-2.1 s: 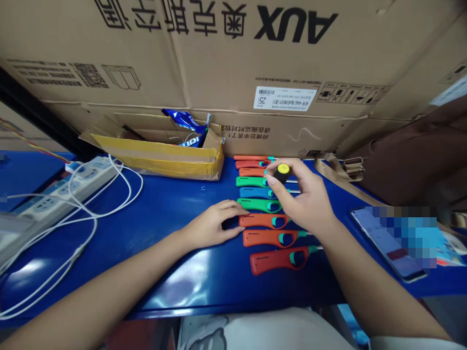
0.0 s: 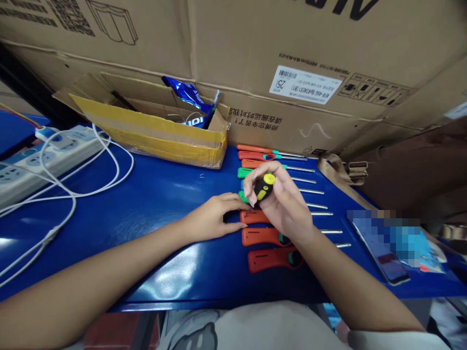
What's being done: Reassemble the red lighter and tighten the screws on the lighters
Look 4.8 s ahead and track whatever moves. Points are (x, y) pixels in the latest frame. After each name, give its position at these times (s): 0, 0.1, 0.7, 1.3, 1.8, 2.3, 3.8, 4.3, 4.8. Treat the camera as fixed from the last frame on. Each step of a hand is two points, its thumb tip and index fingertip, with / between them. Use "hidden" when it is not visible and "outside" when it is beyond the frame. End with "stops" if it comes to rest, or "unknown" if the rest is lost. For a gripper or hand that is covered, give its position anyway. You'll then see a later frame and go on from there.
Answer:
right hand: (274, 178)/(261, 182) (273, 179)/(264, 181) (276, 179)/(259, 188) (277, 182)/(262, 197) (281, 177)/(267, 187) (276, 185)/(263, 196) (279, 185)/(262, 197) (285, 180)/(265, 190) (281, 178)/(261, 194)

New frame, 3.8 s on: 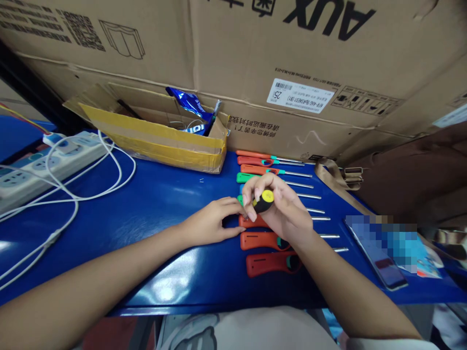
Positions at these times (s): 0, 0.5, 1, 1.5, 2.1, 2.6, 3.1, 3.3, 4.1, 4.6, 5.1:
right hand: (274, 189)/(259, 201) (280, 185)/(262, 194) (276, 183)/(258, 198) (283, 182)/(254, 187) (272, 184)/(252, 193) (276, 186)/(257, 185) (274, 189)/(263, 190) (278, 179)/(257, 194) (277, 191)/(264, 190) (278, 182)/(259, 199) (276, 188)/(262, 187)

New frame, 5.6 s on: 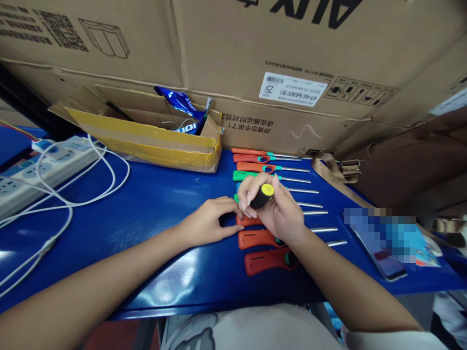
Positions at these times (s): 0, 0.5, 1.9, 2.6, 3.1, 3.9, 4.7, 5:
black and yellow screwdriver: (259, 198) (276, 186) (260, 217) stops
left hand: (243, 227)/(243, 220) (244, 227)/(243, 222) (245, 217)/(241, 218) (248, 220)/(238, 220) (245, 214)/(235, 217) (192, 179)/(195, 180) (192, 178)/(196, 179) (192, 181)/(200, 178)
right hand: (273, 175)/(253, 201) (306, 155)/(271, 184) (252, 226)/(254, 215) (251, 225)/(254, 218) (252, 225)/(254, 219) (251, 222)/(260, 221) (251, 223)/(257, 221) (251, 222)/(253, 219)

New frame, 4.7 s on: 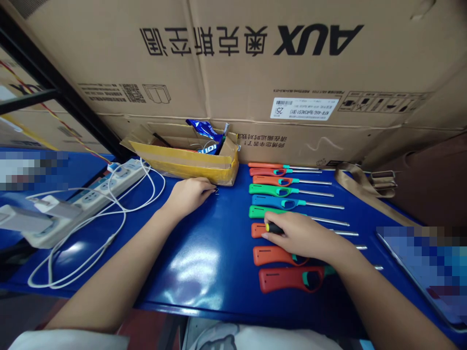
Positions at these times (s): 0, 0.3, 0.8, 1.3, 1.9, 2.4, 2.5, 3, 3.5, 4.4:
black and yellow screwdriver: (275, 228) (275, 228) (275, 228) (275, 227) (290, 182) (263, 182) (263, 181) (260, 185) (266, 185) (268, 186)
left hand: (213, 190)/(216, 191) (212, 193)/(219, 190) (211, 196)/(217, 193) (211, 196)/(216, 195) (256, 220)/(260, 208) (259, 221)/(262, 210) (259, 221)/(261, 211) (260, 223)/(263, 213) stops
right hand: (265, 234)/(272, 233) (265, 234)/(268, 231) (265, 233)/(267, 231) (265, 234)/(268, 232) (278, 183)/(284, 173) (251, 182)/(253, 173) (251, 181)/(255, 173) (244, 185)/(253, 180) (255, 184)/(253, 177) (263, 187)/(260, 181)

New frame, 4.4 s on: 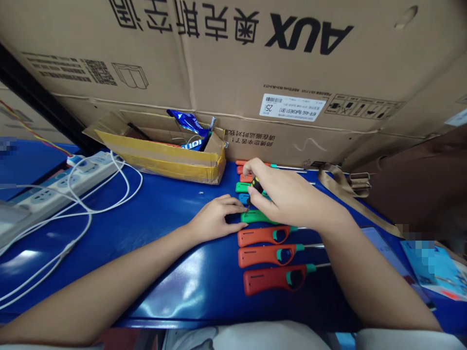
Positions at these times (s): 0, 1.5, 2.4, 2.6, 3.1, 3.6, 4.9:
right hand: (250, 188)/(247, 181) (247, 187)/(251, 178) (250, 187)/(248, 183) (250, 193)/(237, 167) (253, 188)/(247, 184) (248, 188)/(251, 181) (262, 184)/(256, 175)

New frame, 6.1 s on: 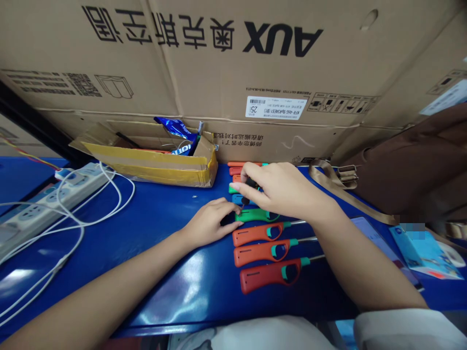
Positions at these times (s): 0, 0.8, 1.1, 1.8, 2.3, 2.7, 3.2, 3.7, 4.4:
left hand: (242, 223)/(241, 216) (241, 224)/(240, 215) (241, 224)/(240, 215) (241, 223)/(239, 218) (239, 216)/(240, 215) (237, 214)/(237, 215) (242, 210)/(234, 214) (208, 193)/(206, 195) (199, 192)/(196, 194)
right hand: (244, 184)/(246, 182) (240, 195)/(241, 189) (242, 196)/(239, 187) (257, 172)/(256, 176) (259, 175)/(254, 174) stops

